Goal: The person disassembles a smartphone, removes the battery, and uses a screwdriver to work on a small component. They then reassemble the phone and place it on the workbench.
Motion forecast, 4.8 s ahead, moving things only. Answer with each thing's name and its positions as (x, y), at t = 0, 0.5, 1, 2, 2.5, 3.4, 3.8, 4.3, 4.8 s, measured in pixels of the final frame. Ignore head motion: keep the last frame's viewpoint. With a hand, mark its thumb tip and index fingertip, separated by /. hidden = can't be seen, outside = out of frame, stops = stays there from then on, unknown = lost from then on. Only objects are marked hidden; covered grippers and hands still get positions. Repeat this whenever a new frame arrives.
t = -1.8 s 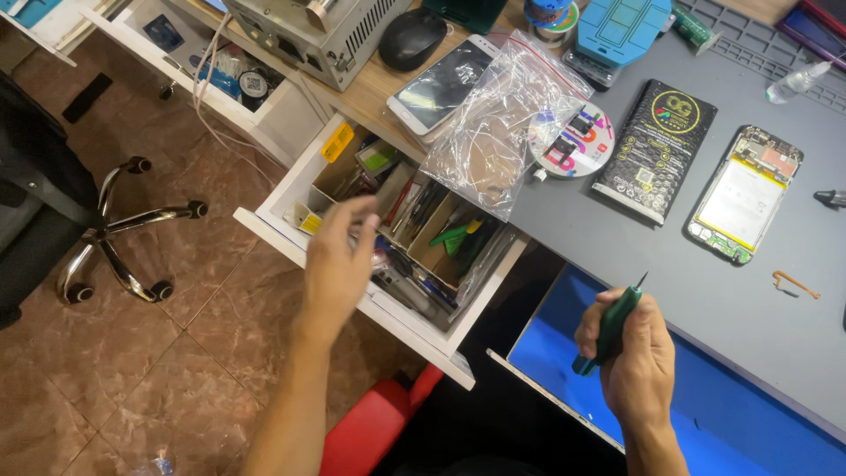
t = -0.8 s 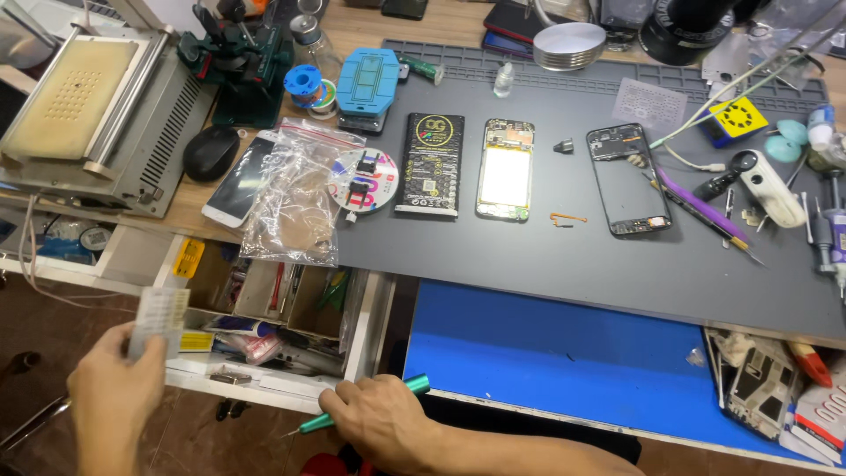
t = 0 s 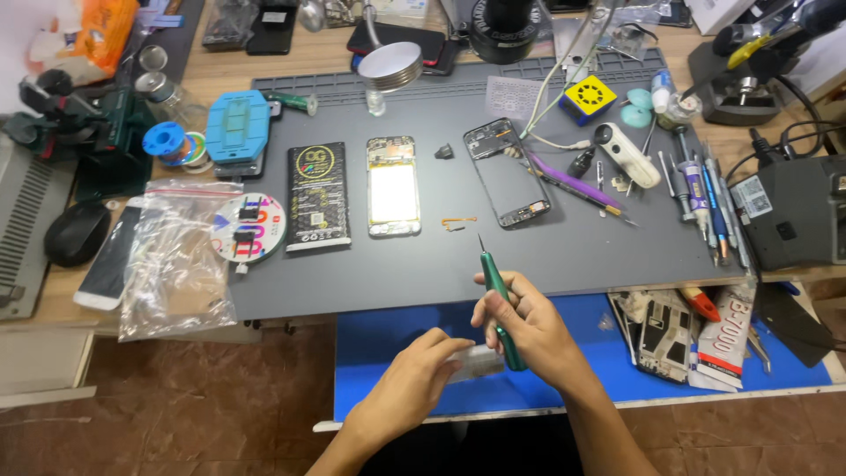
green rotary pen tool: (501, 308) (495, 302) (494, 324) (573, 256) (549, 291) (563, 258) (565, 252) (545, 232) (663, 207)
clear plastic bit case: (473, 362) (486, 332) (486, 332) (484, 345) (500, 302) (501, 255) (498, 249) (499, 254) (520, 250)
thin metal bit: (481, 243) (460, 267) (456, 270) (471, 244) stops
left hand: (457, 364)/(474, 346) (506, 297)/(507, 287) (470, 276)/(489, 260) (481, 387)/(476, 337) (489, 330)/(493, 278) (460, 241)/(455, 236) (495, 263)/(466, 209) (496, 270)/(484, 221) (510, 281)/(493, 232)
right hand: (489, 292)/(474, 283) (490, 320)/(488, 300) (479, 330)/(473, 338) (559, 276)/(558, 254) (520, 303)/(511, 294) (530, 282)/(526, 240) (543, 275)/(536, 244) (519, 241)/(517, 232) (619, 215)/(620, 216)

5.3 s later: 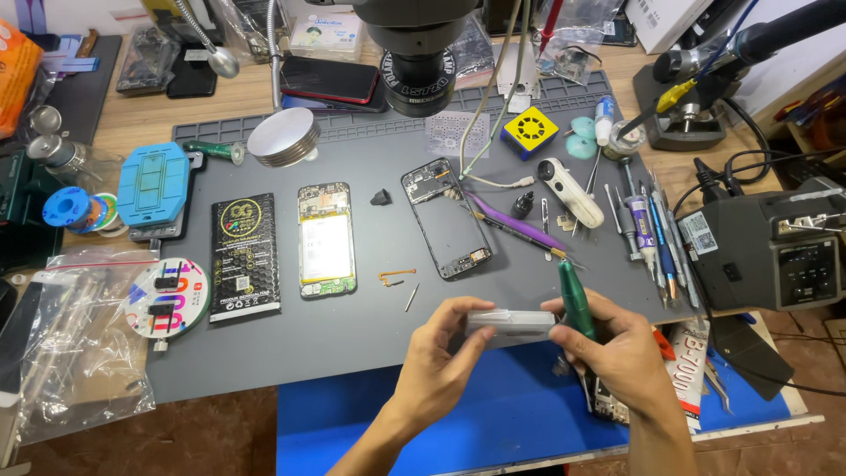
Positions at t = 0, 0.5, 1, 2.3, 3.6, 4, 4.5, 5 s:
green rotary pen tool: (578, 307) (619, 302) (652, 264) (464, 334) (439, 346) (438, 344) (424, 336) (478, 303)
clear plastic bit case: (510, 327) (558, 318) (566, 287) stops
thin metal bit: hidden hidden hidden (404, 292) (392, 276) (388, 272) (381, 267) (452, 222)
left hand: (488, 332)/(492, 311) (534, 307)/(540, 300) (400, 283)/(405, 273) (394, 293)/(398, 272) (402, 297)/(409, 277) (400, 295)/(423, 277) (419, 308)/(419, 309) (381, 287)/(385, 279)
right hand: (548, 330)/(544, 310) (589, 314)/(588, 311) (628, 282)/(632, 260) (459, 349)/(451, 323) (448, 362)/(416, 333) (448, 363)/(417, 337) (431, 363)/(415, 302) (484, 325)/(457, 286)

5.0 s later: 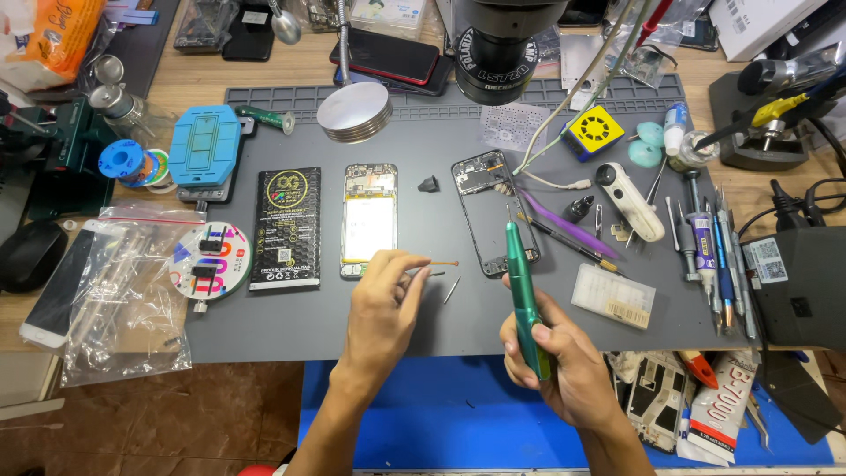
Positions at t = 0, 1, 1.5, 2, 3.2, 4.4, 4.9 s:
green rotary pen tool: (526, 301) (517, 292) (548, 296) (544, 269) (467, 236) (528, 162) (504, 151)
orange flex cable with button: (442, 266) (433, 262) (467, 290) (474, 285) (367, 208) (389, 176) (385, 180)
thin metal bit: (509, 214) (517, 202) (561, 253) (549, 207) (447, 145) (421, 191) (407, 183)
left hand: (426, 273)/(430, 265) (414, 259)/(428, 260) (449, 280)/(461, 284) (465, 294)/(465, 279) (358, 203)/(346, 201) (381, 193)/(378, 168) (367, 186)/(371, 170)
right hand: (532, 326)/(504, 281) (514, 348)/(503, 281) (486, 308)/(525, 314) (486, 291)/(526, 303) (457, 255)/(472, 199) (467, 179)/(491, 153) (435, 168)/(447, 159)

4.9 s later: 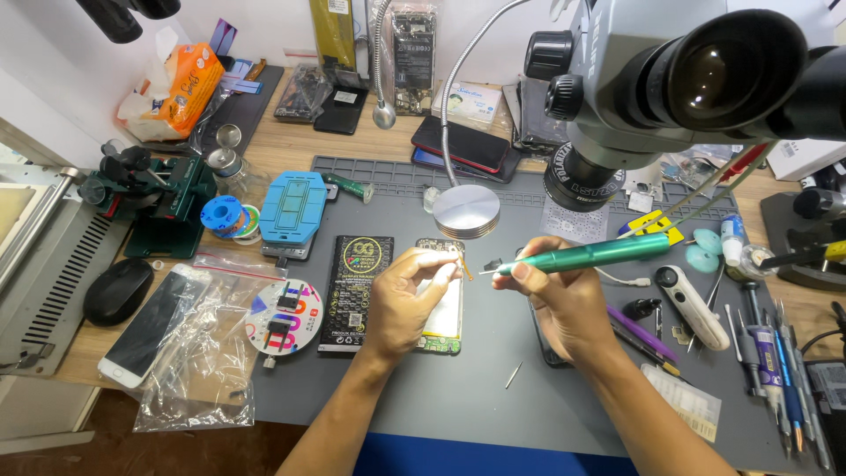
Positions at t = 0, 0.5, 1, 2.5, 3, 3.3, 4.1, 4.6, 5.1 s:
green rotary pen tool: (586, 257) (573, 291) (545, 298) (565, 260) (565, 262) (572, 268) (556, 264) stops
thin metal bit: (486, 272) (496, 227) (492, 222) (477, 280) stops
left hand: (450, 271)/(456, 258) (456, 273)/(463, 259) (460, 271)/(451, 244) (459, 278)/(461, 279) stops
right hand: (517, 264)/(526, 255) (506, 253)/(509, 245) (477, 264)/(497, 250) (500, 267)/(491, 269) (498, 270)/(492, 269) stops

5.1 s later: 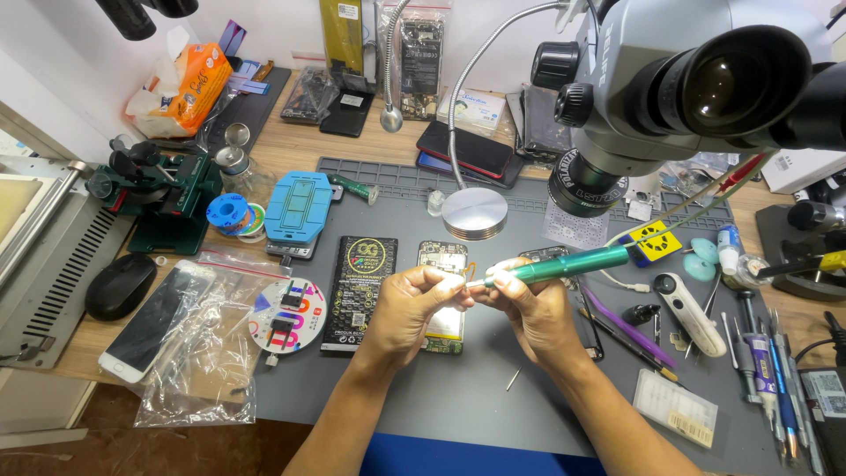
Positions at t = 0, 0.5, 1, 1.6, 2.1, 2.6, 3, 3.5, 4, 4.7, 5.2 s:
green rotary pen tool: (558, 267) (557, 267) (557, 268) (558, 268) (558, 267) (558, 268) (559, 269) (551, 355) (538, 350) (569, 272) (564, 272)
thin metal bit: (476, 283) (475, 283) (475, 282) (474, 283) (474, 282) (474, 281) (475, 281) (507, 256) (498, 257) (477, 284) (474, 284)
left hand: (465, 283)/(464, 285) (466, 283)/(466, 285) (462, 282)/(463, 285) (463, 283)/(463, 284) (463, 282)/(463, 284) (463, 282)/(462, 284) (462, 282)/(462, 284) (451, 275)/(456, 286) (450, 273)/(452, 279) (456, 278)/(455, 283) (460, 280)/(459, 283)
right hand: (496, 273)/(490, 270) (496, 273)/(490, 270) (495, 274)/(489, 270) (496, 273)/(490, 270) (495, 272)/(489, 269) (493, 271)/(487, 268) (497, 272)/(490, 269) (505, 306)/(501, 290) (486, 295)/(479, 280) (494, 275)/(488, 269) (488, 273)/(484, 268)

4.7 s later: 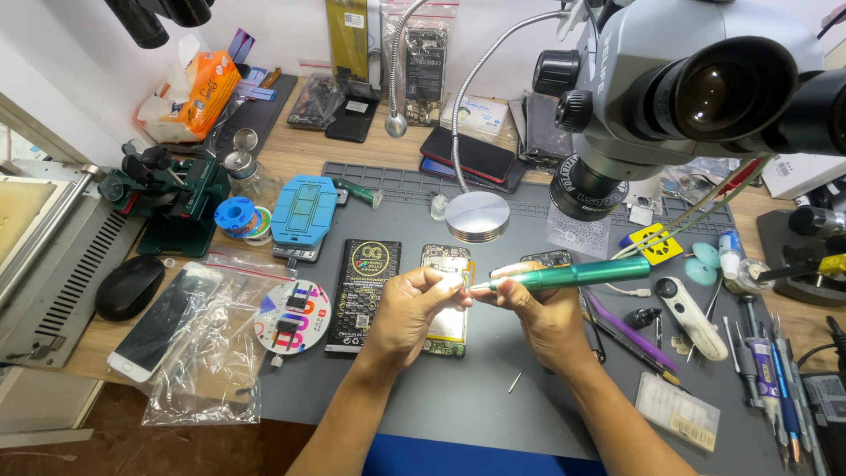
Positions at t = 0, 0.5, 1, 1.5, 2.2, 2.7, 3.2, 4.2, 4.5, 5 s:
green rotary pen tool: (571, 275) (566, 275) (565, 276) (565, 276) (565, 275) (565, 275) (565, 274) (531, 367) (534, 367) (586, 379)
thin metal bit: (480, 287) (477, 287) (476, 288) (476, 288) (476, 287) (476, 287) (476, 288) (492, 272) (511, 272) (495, 314)
right hand: (497, 278)/(491, 272) (491, 276)/(487, 271) (491, 278)/(488, 272) (491, 277)/(486, 271) (489, 278)/(486, 272) (489, 276)/(486, 271) (490, 276)/(486, 271) (479, 312)/(474, 304) (490, 307)/(485, 303) (519, 325)/(488, 328)

